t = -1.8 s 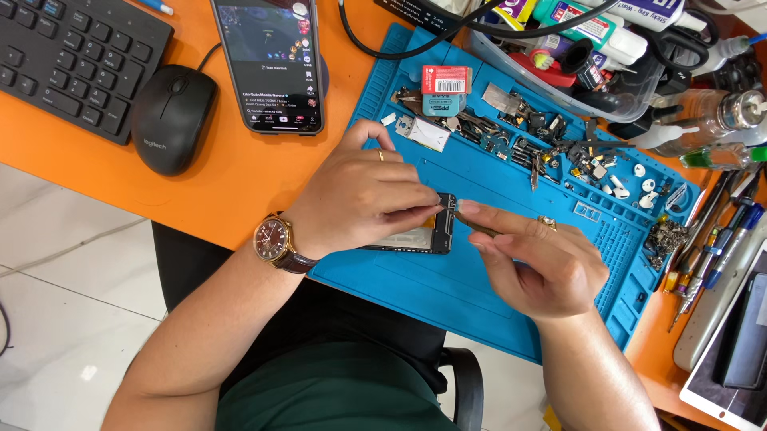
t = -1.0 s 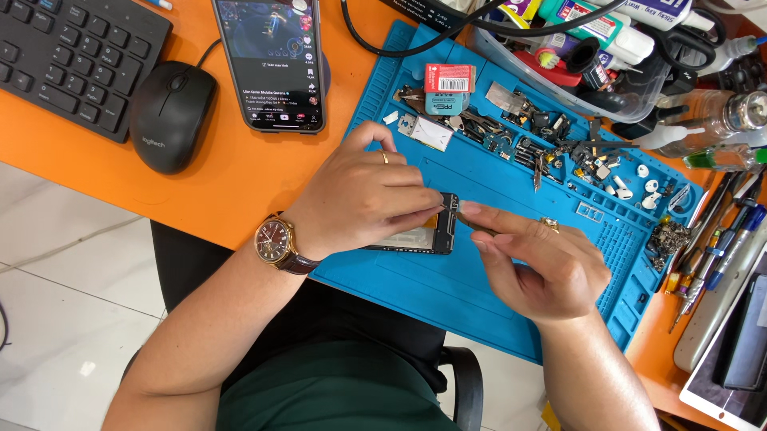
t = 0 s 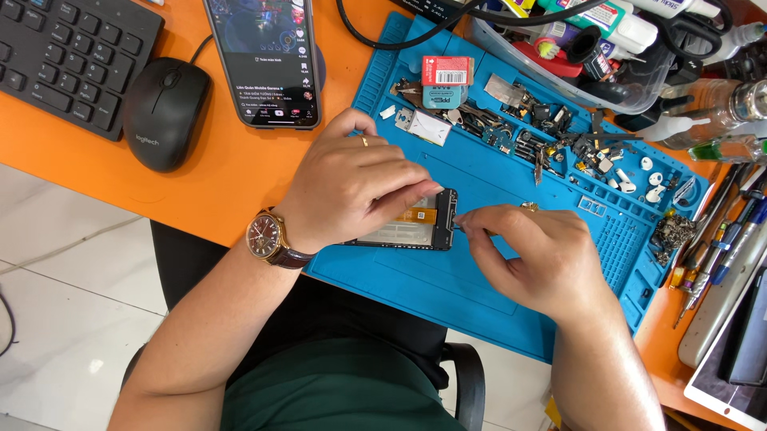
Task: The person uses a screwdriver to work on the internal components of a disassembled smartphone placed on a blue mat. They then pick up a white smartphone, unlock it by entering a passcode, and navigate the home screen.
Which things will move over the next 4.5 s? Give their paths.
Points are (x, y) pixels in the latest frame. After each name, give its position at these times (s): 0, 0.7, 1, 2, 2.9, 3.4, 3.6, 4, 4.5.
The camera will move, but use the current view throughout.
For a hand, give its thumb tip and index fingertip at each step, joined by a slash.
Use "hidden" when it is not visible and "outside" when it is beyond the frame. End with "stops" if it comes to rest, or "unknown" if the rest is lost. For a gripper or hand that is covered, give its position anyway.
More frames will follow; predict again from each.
yellow and olive precision screwdriver: (470, 229) (494, 239) (483, 241) (480, 236) (491, 239) stops
left hand: (438, 190)/(422, 182) (440, 187)/(421, 182) (439, 188)/(424, 182) (424, 174)/(413, 172) (429, 170)/(397, 178) (428, 171)/(396, 179) (428, 169)/(395, 179) (428, 170)/(395, 178) (427, 166)/(402, 170)
right hand: (471, 225)/(468, 224) (467, 237)/(501, 244) (478, 247)/(463, 218) (461, 249)/(470, 223) (469, 251)/(455, 228) (474, 244)/(478, 228) (470, 247)/(488, 226) (467, 255)/(463, 233) (473, 253)/(462, 232)

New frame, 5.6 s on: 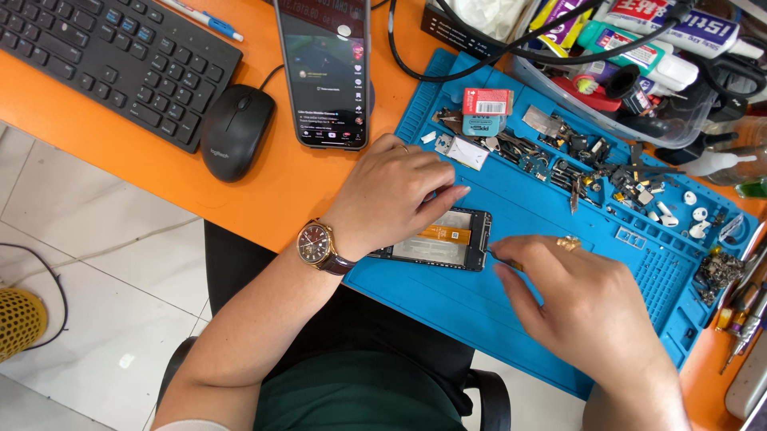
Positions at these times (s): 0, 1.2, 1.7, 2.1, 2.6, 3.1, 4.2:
yellow and olive precision screwdriver: (511, 261) (543, 264) (527, 260) (524, 260) (525, 255) (516, 250) (485, 233)
left hand: (467, 192)/(440, 196) (469, 219)/(460, 217) (471, 225)/(461, 219) (471, 222)/(459, 216) (470, 219)/(456, 217) (469, 214)/(448, 212) (466, 211)/(451, 209)
right hand: (500, 270)/(499, 253) (527, 269)/(530, 250) (508, 265)/(513, 248) (510, 266)/(511, 247) (506, 262)/(512, 241) (493, 256)/(503, 237) (486, 247)/(485, 239)

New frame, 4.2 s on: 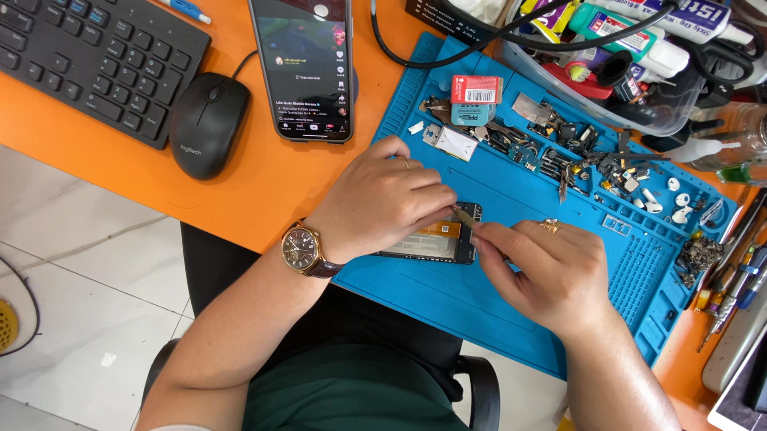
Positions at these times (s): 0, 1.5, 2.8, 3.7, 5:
yellow and olive precision screwdriver: (477, 226) (526, 262) (485, 274) hidden hidden
left hand: (457, 204)/(442, 202) (448, 265)/(443, 221) stops
right hand: (478, 240)/(477, 232) (496, 268)/(499, 258) (476, 282)/(475, 259) (487, 290)/(463, 271) (476, 294)/(474, 261)

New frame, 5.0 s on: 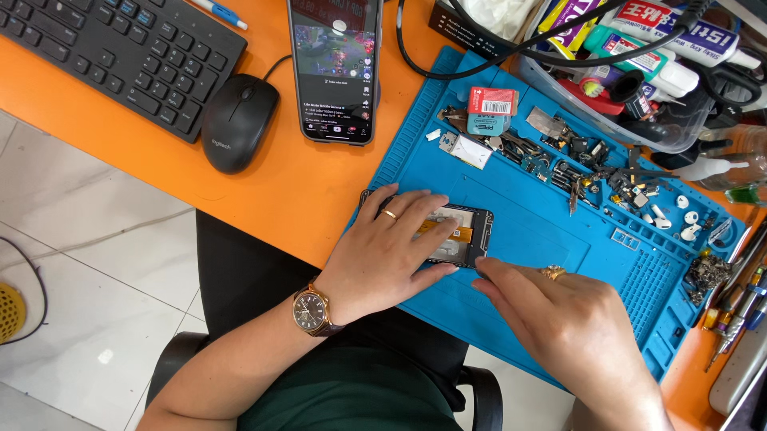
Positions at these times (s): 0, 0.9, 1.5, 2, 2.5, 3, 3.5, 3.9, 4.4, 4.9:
yellow and olive precision screwdriver: hidden (493, 270) (489, 283) (490, 275) (490, 273) (489, 278) (543, 224) (528, 205) (526, 205) (513, 208)
left hand: (454, 267)/(453, 222) (452, 267)/(452, 222) (453, 267)/(452, 225) (414, 173)/(381, 91) (401, 160)/(370, 76) (399, 154)/(368, 80) (409, 243)/(396, 201) (403, 236)/(396, 202) stops
right hand: (482, 295)/(481, 263) (472, 284)/(485, 249) (477, 290)/(486, 216) (472, 282)/(471, 259) (471, 283)/(472, 259) (472, 284)/(472, 263) (524, 221)/(517, 206) (514, 202)/(505, 187) (512, 201)/(502, 184) (499, 207)/(492, 187)

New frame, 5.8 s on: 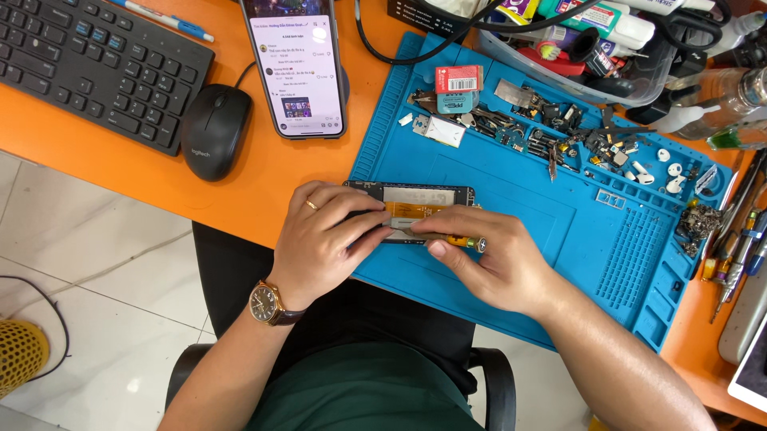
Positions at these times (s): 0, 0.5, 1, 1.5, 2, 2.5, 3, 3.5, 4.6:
yellow and olive precision screwdriver: (443, 238) (416, 214) (434, 223) (453, 238) (457, 234) (454, 237) (461, 236) (461, 236) (485, 229)
right hand: (435, 238)/(415, 228) (413, 227)/(391, 205) (431, 231)/(415, 217) (445, 247)/(424, 229) (449, 245)/(428, 228) (443, 248)/(424, 229) (451, 246)/(433, 228) (451, 247)/(433, 230) (468, 232)/(458, 223)

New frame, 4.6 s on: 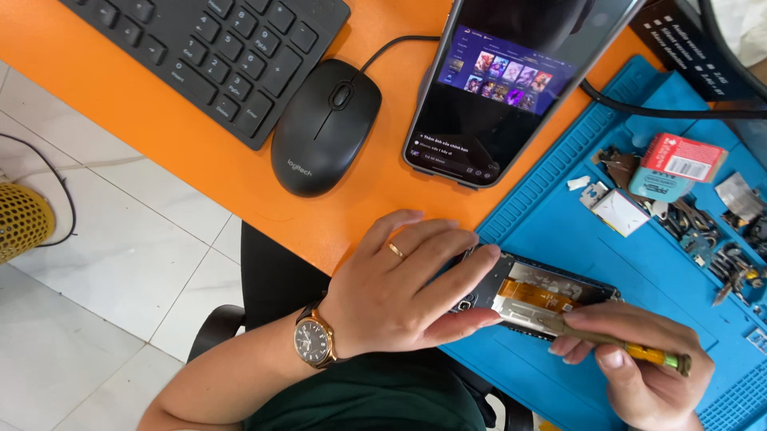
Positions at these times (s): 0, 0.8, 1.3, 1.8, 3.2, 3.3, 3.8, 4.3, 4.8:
yellow and olive precision screwdriver: (621, 346) (627, 358) (625, 356) (622, 353) (624, 352) (624, 352) (616, 342) (607, 332) (605, 337)
left hand: (503, 316)/(490, 254) (496, 295)/(487, 247) (496, 295)/(487, 247) (498, 297)/(485, 249) (498, 294)/(482, 250) (498, 294)/(482, 250) (497, 296)/(480, 257) (494, 292)/(482, 263) (508, 273)/(519, 236)
right hand: (598, 343)/(575, 311) (604, 360)/(576, 325) (601, 358)/(574, 325) (600, 352)/(575, 322) (602, 350)/(576, 321) (601, 351)/(577, 320) (593, 335)/(571, 313) (586, 333)/(560, 303) (585, 330)/(558, 316)

